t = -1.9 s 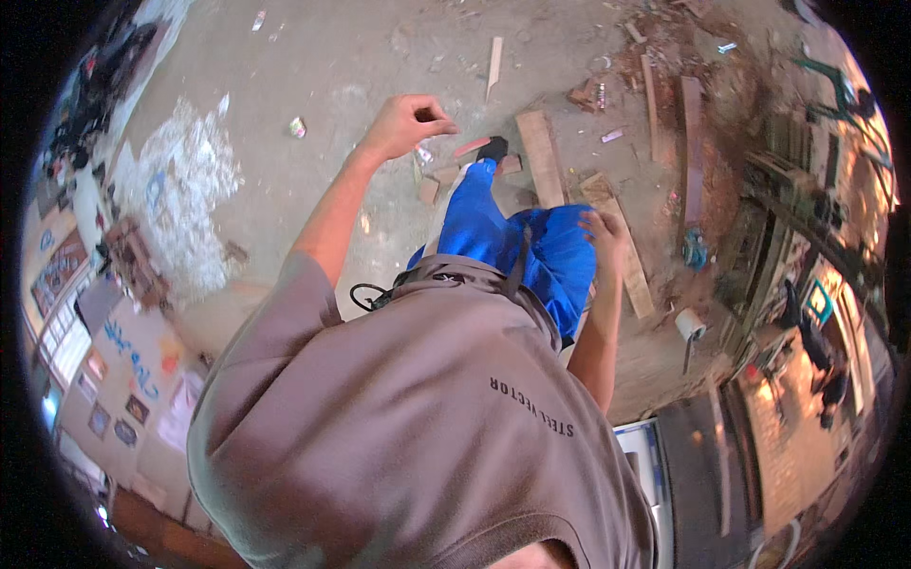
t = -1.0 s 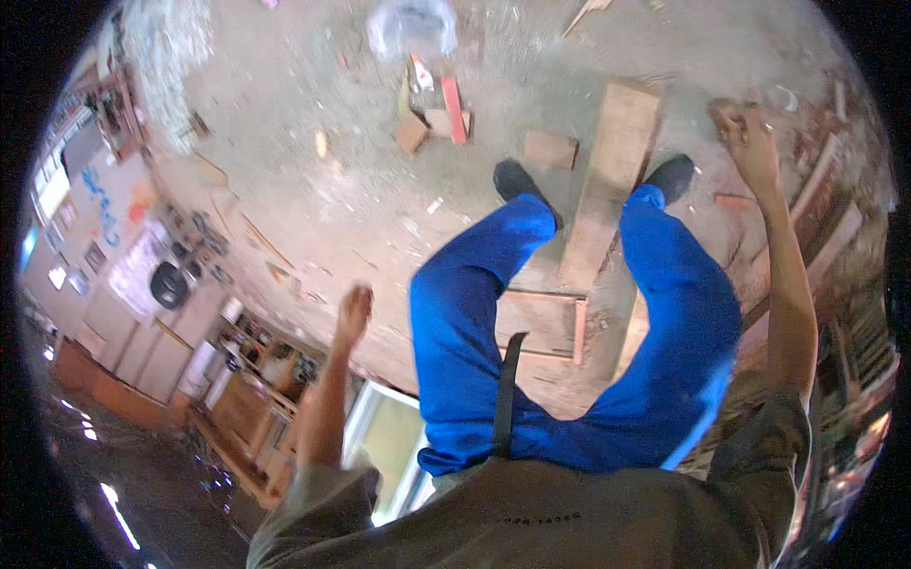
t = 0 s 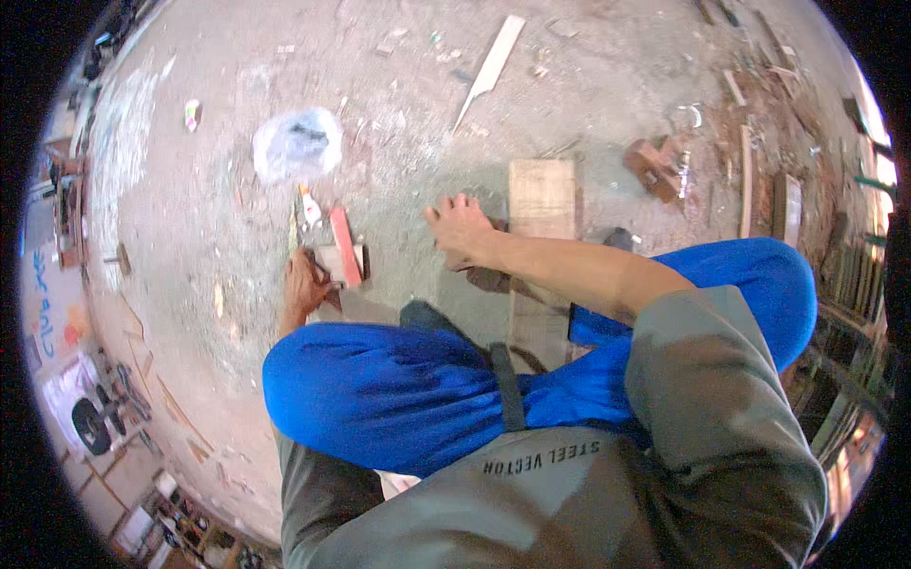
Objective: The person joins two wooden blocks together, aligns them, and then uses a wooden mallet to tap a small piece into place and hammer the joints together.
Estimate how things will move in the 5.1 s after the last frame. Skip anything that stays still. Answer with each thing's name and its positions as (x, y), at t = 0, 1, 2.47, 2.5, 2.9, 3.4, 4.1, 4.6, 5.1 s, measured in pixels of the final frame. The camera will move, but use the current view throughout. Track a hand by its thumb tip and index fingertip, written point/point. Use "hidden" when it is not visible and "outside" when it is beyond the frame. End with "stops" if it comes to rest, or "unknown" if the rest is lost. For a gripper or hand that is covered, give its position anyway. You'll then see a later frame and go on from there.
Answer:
wooden block with dark end: (310, 266) (364, 233) (483, 117) (482, 116) (499, 116) (493, 112) (490, 96) (499, 90) (498, 89)
flat wooden block: (336, 263) (377, 222) (537, 103) (538, 101) (527, 111) (523, 96) (522, 100) (529, 95) (529, 95)
flat wooden block: (458, 256) (615, 102) (554, 75) stops
red sandpaper strip: (344, 246) (370, 205) (414, 129) stops
left hand: (333, 288)/(309, 251) (375, 247)/(356, 211) (496, 109)/(461, 107) (492, 107)/(458, 108) (496, 116)/(470, 117) (503, 122)/(476, 113) (507, 125)/(472, 99) (510, 117)/(473, 98) (515, 116)/(477, 96)
right hand: (456, 256)/(438, 214) (585, 117)/(596, 115) (553, 129)/(545, 90) (554, 127)/(548, 88) (550, 112)/(551, 108) (545, 111)/(545, 97) (541, 129)/(537, 112) (547, 123)/(547, 111) (542, 121)/(546, 113)

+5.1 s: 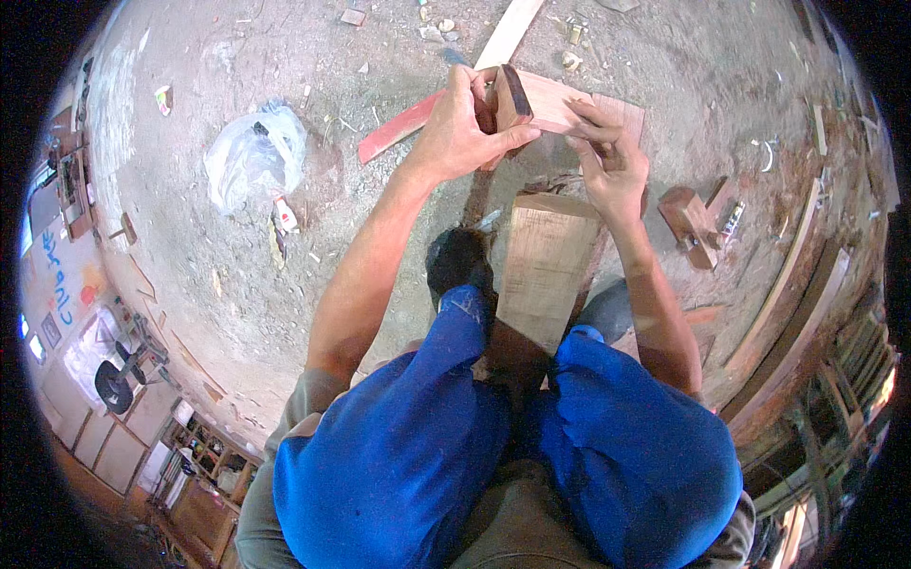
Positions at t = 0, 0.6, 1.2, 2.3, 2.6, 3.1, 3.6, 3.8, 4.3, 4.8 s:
wooden block with dark end: (510, 100) (563, 117) (627, 130) (587, 99) (591, 102) (585, 98) (580, 97) (576, 94) (590, 82) (588, 102)
flat wooden block: (558, 107) (595, 127) (646, 128) (650, 139) (655, 143) (648, 136) (641, 134) (634, 131) (647, 133) (636, 158)
left hand: (532, 136)/(481, 99) (557, 153)/(561, 84) (601, 167)/(623, 111) (595, 124)/(589, 106) (599, 131)/(587, 103) (594, 122)/(588, 101) (571, 117)/(568, 111) (535, 131)/(547, 147) (628, 142)/(641, 113) (532, 121)/(532, 89)
right hand: (574, 139)/(581, 130) (572, 149)/(584, 106) (617, 140)/(630, 100) (626, 146)/(641, 99) (633, 144)/(652, 106) (630, 131)/(636, 98) (625, 127)/(633, 98) (622, 123)/(628, 95) (630, 128)/(638, 99) (635, 131)/(640, 104)

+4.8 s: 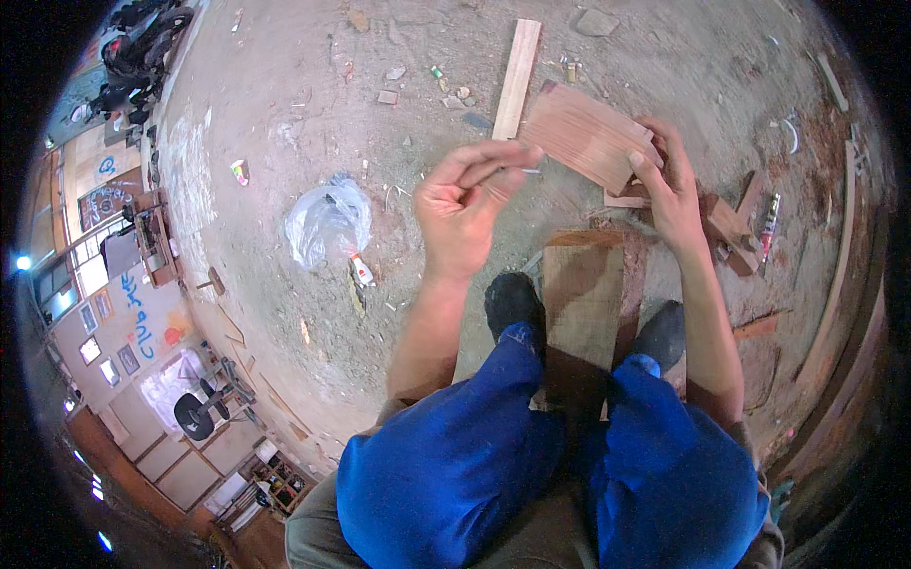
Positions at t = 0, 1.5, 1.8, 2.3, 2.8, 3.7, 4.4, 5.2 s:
wooden block with dark end: (587, 137) (645, 169) (614, 143) (579, 127) (579, 126) (576, 134) (584, 120) (601, 142)
flat wooden block: (643, 178) hidden (658, 211) (626, 181) (641, 154) (634, 151) (638, 147) (618, 164)
small metal nail: (530, 171) hidden hidden (601, 169) (595, 179) hidden hidden hidden
left hand: (517, 172)/(511, 145) (619, 181)/(595, 164) (544, 150)/(538, 140) (607, 173)/(624, 149) (615, 190)/(618, 167) (607, 209)/(613, 195) (586, 186)/(593, 178) (578, 171)/(577, 164)
right hand: (634, 152)/(636, 123) (694, 193)/(686, 147) (661, 165)/(656, 132) (638, 154)/(636, 121) (631, 151)/(629, 117) (615, 154)/(608, 117) (624, 150)/(619, 110) (625, 158)/(624, 125)

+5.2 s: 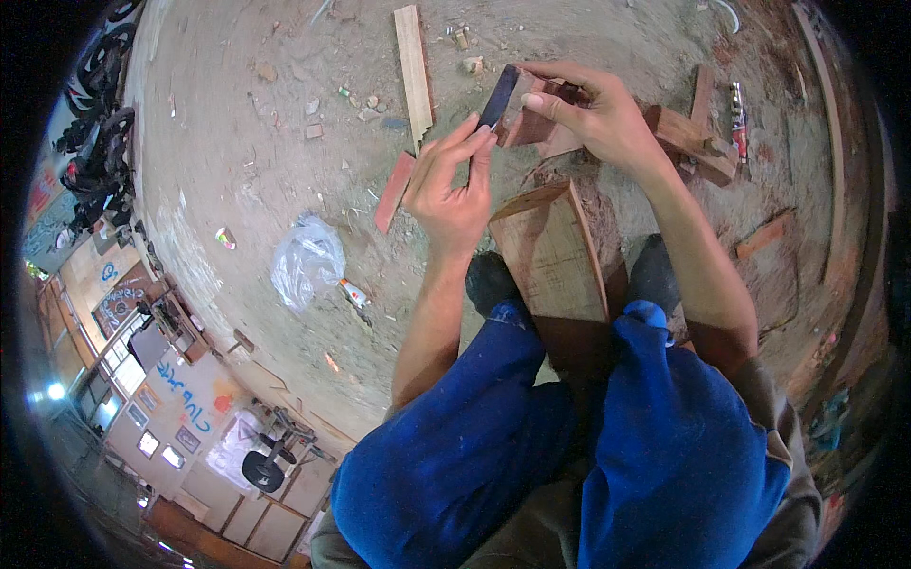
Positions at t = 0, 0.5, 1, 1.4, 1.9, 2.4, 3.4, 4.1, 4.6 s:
wooden block with dark end: (498, 100) (509, 107) (502, 111) (499, 110) (507, 66) (525, 68) (537, 42) (550, 23) (550, 17)
flat wooden block: (527, 114) (550, 132) (538, 136) (532, 138) (559, 97) (563, 95) (562, 89) (575, 79) (575, 80)
left hand: (486, 139)/(479, 133) (513, 149)/(508, 143) (505, 156)/(499, 149) (503, 150)/(497, 141) (515, 126)/(516, 117) (533, 115)/(530, 108) (505, 110)/(519, 87) (547, 93)/(533, 72) (558, 94)/(529, 75)
right hand: (528, 106)/(522, 70) (555, 110)/(547, 76) (548, 99)/(530, 73) (538, 112)/(507, 78) (568, 80)/(550, 38) (585, 56)/(567, 31) (591, 51)/(590, 49) (610, 53)/(619, 39) (610, 61)/(619, 45)

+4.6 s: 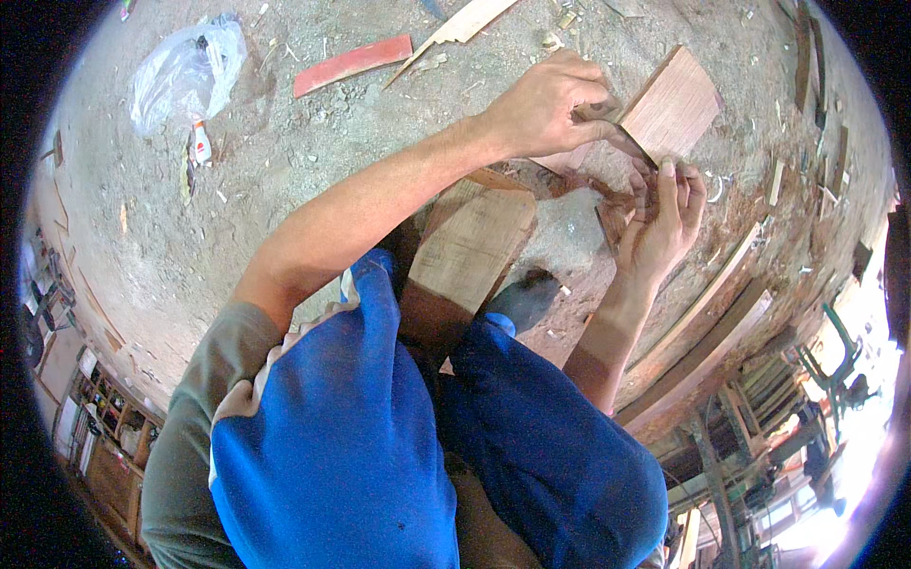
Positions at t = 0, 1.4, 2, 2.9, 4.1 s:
wooden block with dark end: (670, 107) (664, 105) (661, 111) (653, 113) (642, 115)
left hand: (612, 141)/(604, 107) (604, 126)/(607, 98) (600, 128)/(603, 99) (609, 134)/(607, 107) (591, 123)/(588, 102)
right hand: (668, 166)/(678, 162) (658, 163)/(681, 146) (659, 161)/(680, 146) (654, 160)/(674, 144) (654, 159)/(672, 141)

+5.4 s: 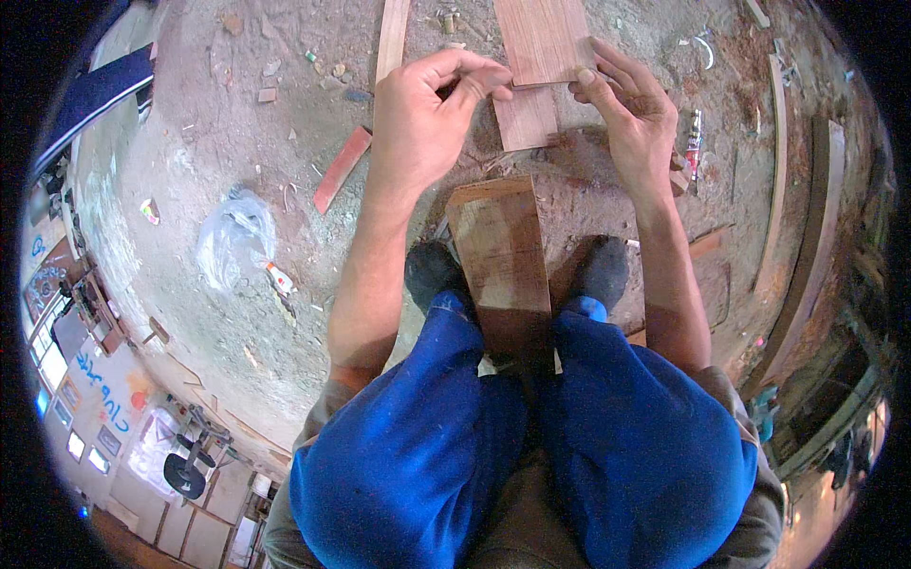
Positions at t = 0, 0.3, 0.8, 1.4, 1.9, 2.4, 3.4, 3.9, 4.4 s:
small metal nail: hidden hidden hidden hidden (545, 65) (522, 72) (526, 66) stops
left hand: (495, 81)/(502, 69) (438, 104)/(472, 73) (485, 81)/(475, 56) (530, 75)/(522, 42) (535, 78)/(528, 52) (527, 81)/(520, 67) (532, 78)/(524, 76) stops
right hand: (586, 75)/(594, 45) (586, 78)/(593, 47) (589, 75)/(595, 45) (587, 76)/(592, 45) (584, 76)/(591, 45) (586, 74)/(592, 43) (586, 74)/(591, 43) (630, 68)/(614, 51) (682, 153)/(660, 123)

